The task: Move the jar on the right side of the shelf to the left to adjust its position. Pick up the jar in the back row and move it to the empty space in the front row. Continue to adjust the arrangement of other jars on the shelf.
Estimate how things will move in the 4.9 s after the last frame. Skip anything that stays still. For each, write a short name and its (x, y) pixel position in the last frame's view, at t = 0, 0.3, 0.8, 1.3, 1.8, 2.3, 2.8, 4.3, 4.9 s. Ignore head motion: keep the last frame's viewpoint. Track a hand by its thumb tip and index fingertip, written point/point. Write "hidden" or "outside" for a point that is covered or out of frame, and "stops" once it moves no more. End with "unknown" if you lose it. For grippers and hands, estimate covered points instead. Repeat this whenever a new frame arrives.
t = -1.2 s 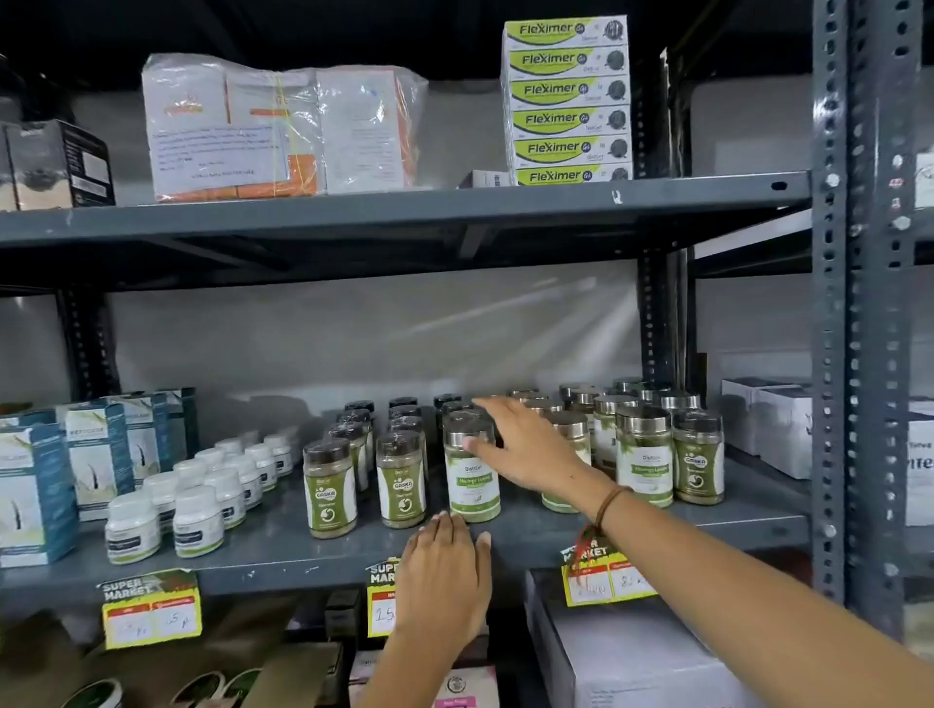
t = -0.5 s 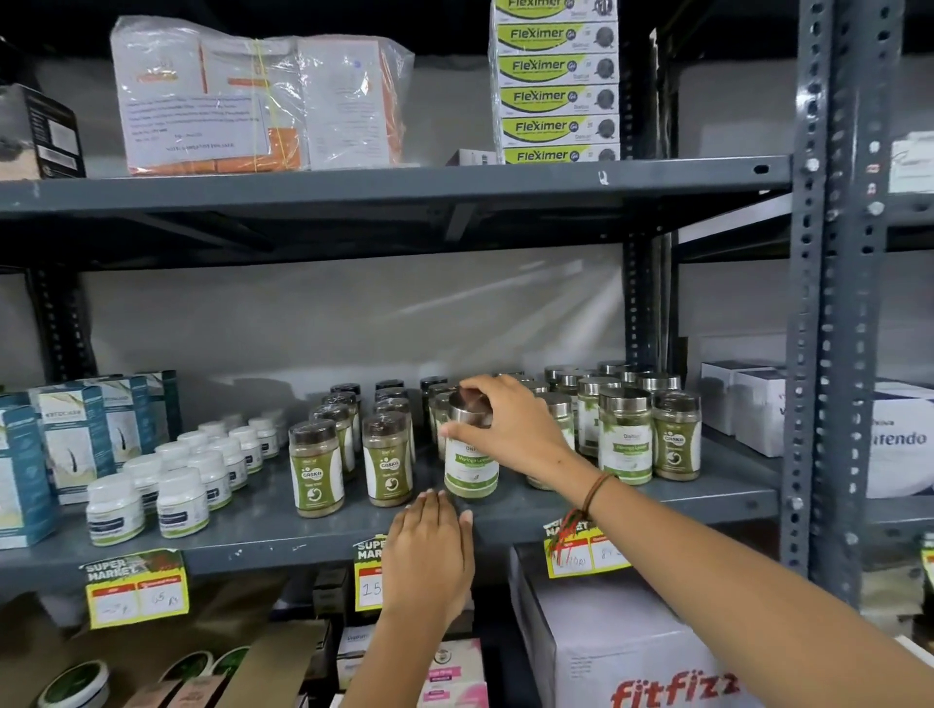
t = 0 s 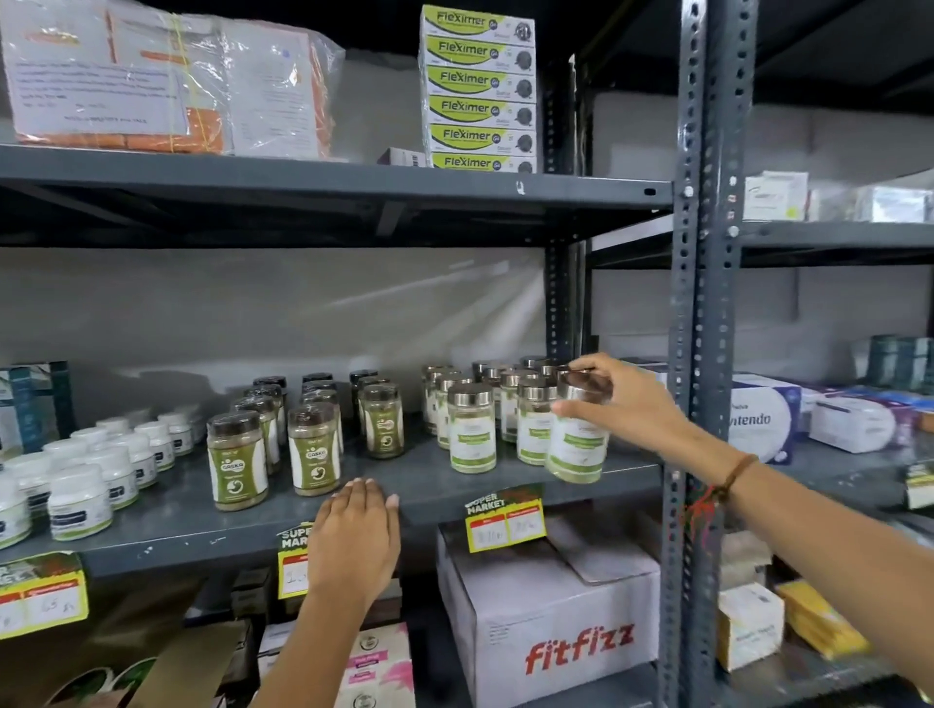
silver-lidded jar with white and green label: (579, 429) (638, 415) (629, 419) stops
dark-lidded jar with olive green label: (582, 420) (582, 420) (582, 420) (582, 420) (582, 418) (584, 391) (515, 317) (386, 439) (386, 439)
left hand: (391, 501)/(369, 487) (391, 499)/(370, 485) (393, 501)/(368, 506) (393, 500)/(366, 502) (392, 497)/(365, 511) (392, 495)/(367, 507) (393, 497)/(371, 490) stops
right hand: (549, 405)/(564, 370) (601, 398)/(616, 364) (601, 407)/(610, 375) (603, 399)/(620, 375) (572, 407)/(573, 377) (574, 389)/(576, 360) (511, 318)/(511, 281) (452, 388)/(449, 357) (606, 404)/(629, 389)

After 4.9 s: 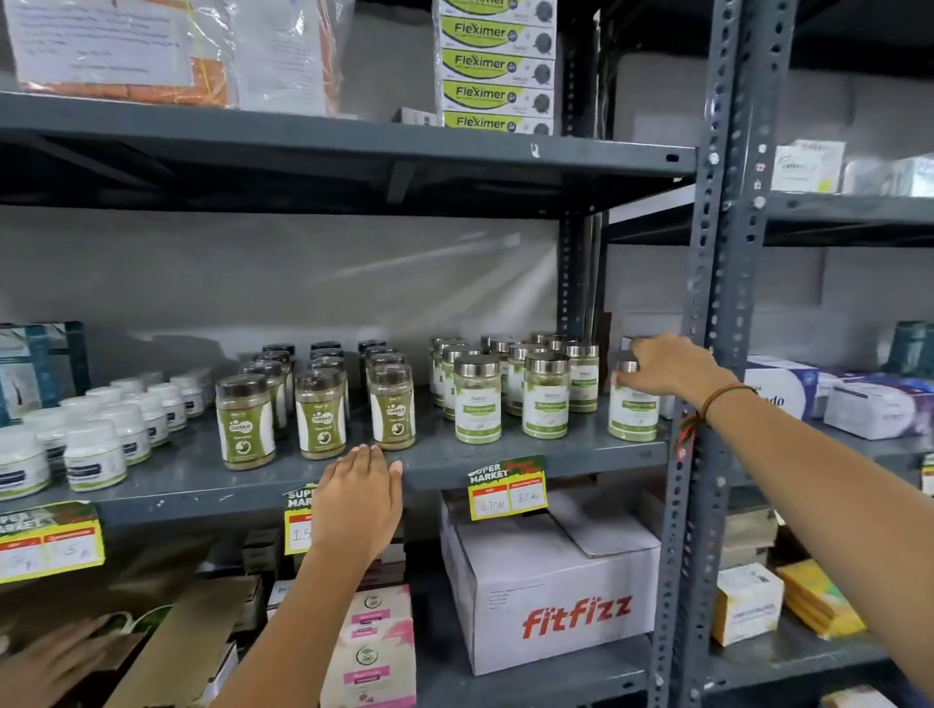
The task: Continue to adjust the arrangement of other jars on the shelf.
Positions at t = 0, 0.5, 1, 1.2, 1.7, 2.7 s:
silver-lidded jar with white and green label: (633, 399) (608, 395) stops
right hand: (614, 379)/(639, 365) (596, 376)/(607, 354) (593, 373)/(601, 344) (556, 356)/(569, 335) (530, 378)/(544, 361) (380, 393)/(379, 359)

